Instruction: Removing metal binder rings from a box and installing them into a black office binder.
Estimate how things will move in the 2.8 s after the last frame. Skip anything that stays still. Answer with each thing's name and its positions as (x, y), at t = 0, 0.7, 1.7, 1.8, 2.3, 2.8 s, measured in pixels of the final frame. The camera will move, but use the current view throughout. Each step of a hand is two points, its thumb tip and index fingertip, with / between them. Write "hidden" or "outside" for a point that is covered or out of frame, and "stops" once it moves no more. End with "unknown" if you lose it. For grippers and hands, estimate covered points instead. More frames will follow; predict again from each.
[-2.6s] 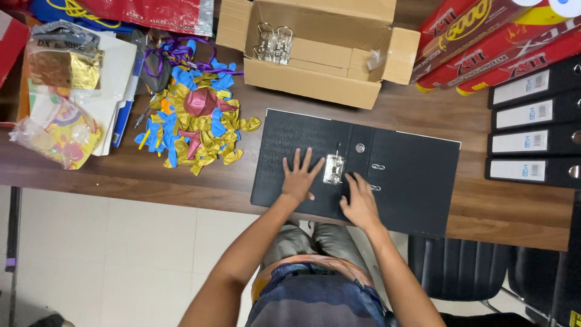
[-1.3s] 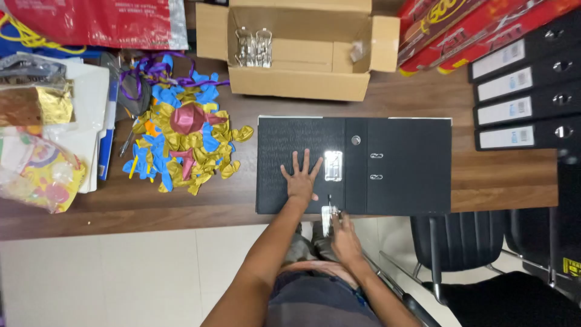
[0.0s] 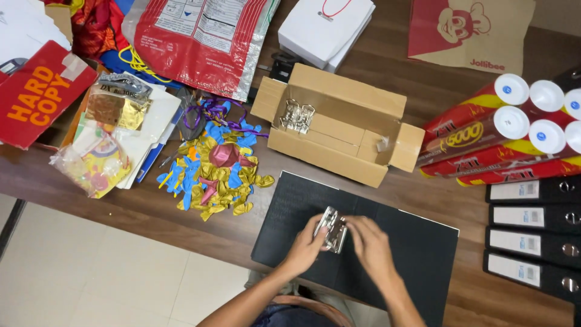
metal ring mechanism: (332, 230) (308, 112) (320, 116) stops
left hand: (324, 226)/(326, 217) (301, 155)/(305, 135) (274, 210)/(274, 192) (270, 224)/(268, 206) (275, 232)/(267, 215) (340, 257)/(352, 236)
right hand: (351, 225)/(348, 216) (321, 107)/(320, 107) (388, 176)/(392, 166) (400, 224)/(411, 216) (390, 270)/(409, 259) (398, 276)/(400, 257)

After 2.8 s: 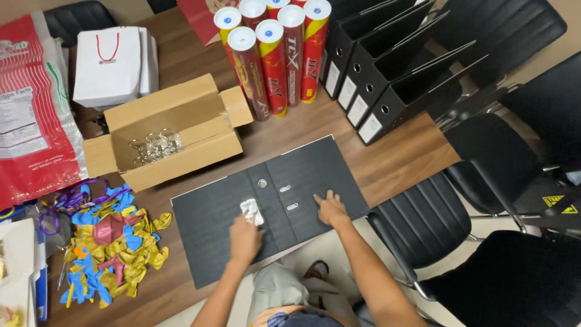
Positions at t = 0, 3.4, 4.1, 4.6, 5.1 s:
black lever arch binder: (404, 104) (404, 104) (442, 205) (366, 184) (332, 201)
left hand: (261, 233)/(255, 210) (421, 132)/(426, 118) (441, 150)/(447, 143) (330, 151)/(321, 145) (338, 239)/(298, 195)
right hand: (322, 209)/(315, 195) outside (504, 213)/(494, 214) (460, 196)/(426, 178) (352, 226)/(346, 211)

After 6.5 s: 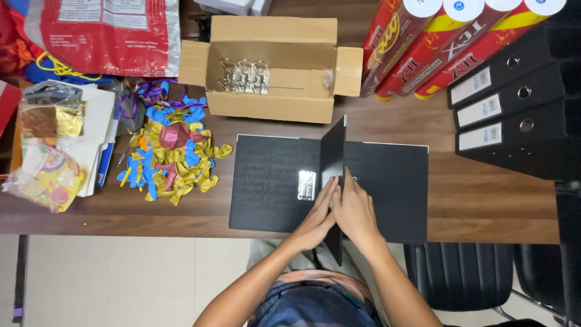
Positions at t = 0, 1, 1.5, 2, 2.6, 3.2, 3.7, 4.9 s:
metal ring mechanism: (309, 181) (309, 181) (309, 181) (309, 181) (309, 181) (309, 181) (310, 179) (299, 221)
left hand: (339, 209)/(334, 177) (339, 206)/(332, 176) (341, 223)/(330, 181) (233, 207)/(228, 185) (239, 208)/(236, 185) (297, 210)/(300, 167) (298, 211)/(300, 167) (301, 195)/(300, 173)
right hand: (338, 184)/(346, 165) (338, 181)/(344, 162) (355, 209)/(362, 189) (428, 214)/(430, 208) (420, 211)/(432, 198) (327, 204)/(325, 185) (317, 199)/(319, 177) (326, 227)/(316, 228)

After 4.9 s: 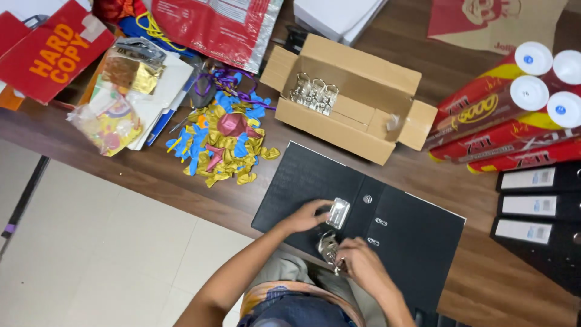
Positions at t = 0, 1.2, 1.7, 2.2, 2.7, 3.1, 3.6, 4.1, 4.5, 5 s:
metal ring mechanism: (330, 250) (334, 93) (325, 102) (322, 97) (324, 105) (345, 100) stops
left hand: (325, 220)/(331, 199) (292, 121)/(306, 109) (300, 124)/(302, 117) (300, 124)/(302, 117) (298, 124)/(301, 117) (284, 160)/(294, 145) (270, 216)/(285, 193) (271, 203)/(283, 190) (279, 208)/(286, 190) (280, 215)/(285, 194)
right hand: (348, 262)/(338, 260) (349, 85)/(344, 81) (336, 99)/(333, 94) (331, 91)/(333, 83) (328, 114)/(328, 111) (372, 158)/(377, 151) (358, 258)/(371, 245) (360, 268)/(368, 244) (360, 270)/(366, 248) (366, 284)/(367, 258)

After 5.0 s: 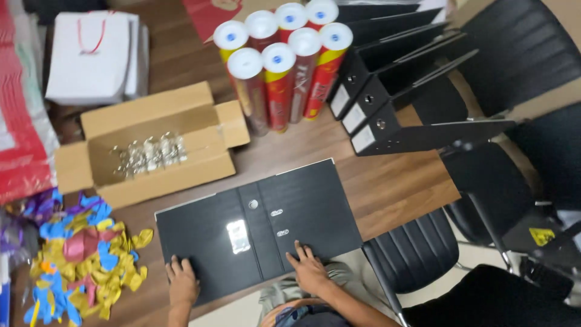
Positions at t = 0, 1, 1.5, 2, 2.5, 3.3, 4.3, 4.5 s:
black lever arch binder: (409, 123) (427, 109) (430, 109) (449, 114) (451, 122) (415, 217) (273, 283) (273, 266)
black lever arch binder: (386, 91) (386, 91) (383, 105) (384, 96) (377, 107) stops
left hand: (198, 281)/(186, 261) (427, 128)/(425, 104) (430, 123)/(427, 100) (393, 104)/(401, 91) (446, 150)/(439, 135) (494, 246)/(473, 242) outside outside/(167, 326)
right hand: (302, 274)/(289, 252) (434, 192)/(430, 181) (439, 199)/(436, 189) (432, 203)/(430, 193) (449, 177)/(471, 169) (429, 226)/(415, 224) (379, 285)/(372, 273) (372, 275)/(365, 269)

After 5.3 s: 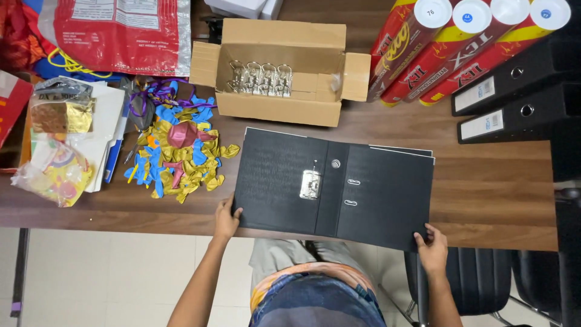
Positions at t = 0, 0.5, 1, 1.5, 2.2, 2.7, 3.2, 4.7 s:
black lever arch binder: (332, 189) (335, 190) (333, 191) (334, 192) (332, 188) (340, 166) (330, 163) (338, 212)
left hand: (240, 209)/(234, 192) (235, 218)/(238, 194) (241, 213)/(236, 196) (245, 205)/(235, 192) (245, 194)/(240, 188) (235, 203)/(223, 192) (240, 193)/(231, 187) (234, 213)/(231, 202)
right hand: (416, 235)/(428, 225) (412, 229)/(430, 216) (412, 234)/(428, 218) (413, 220)/(428, 215) (418, 214)/(424, 212) (418, 228)/(436, 219) (408, 220)/(417, 213) (441, 239)/(450, 232)

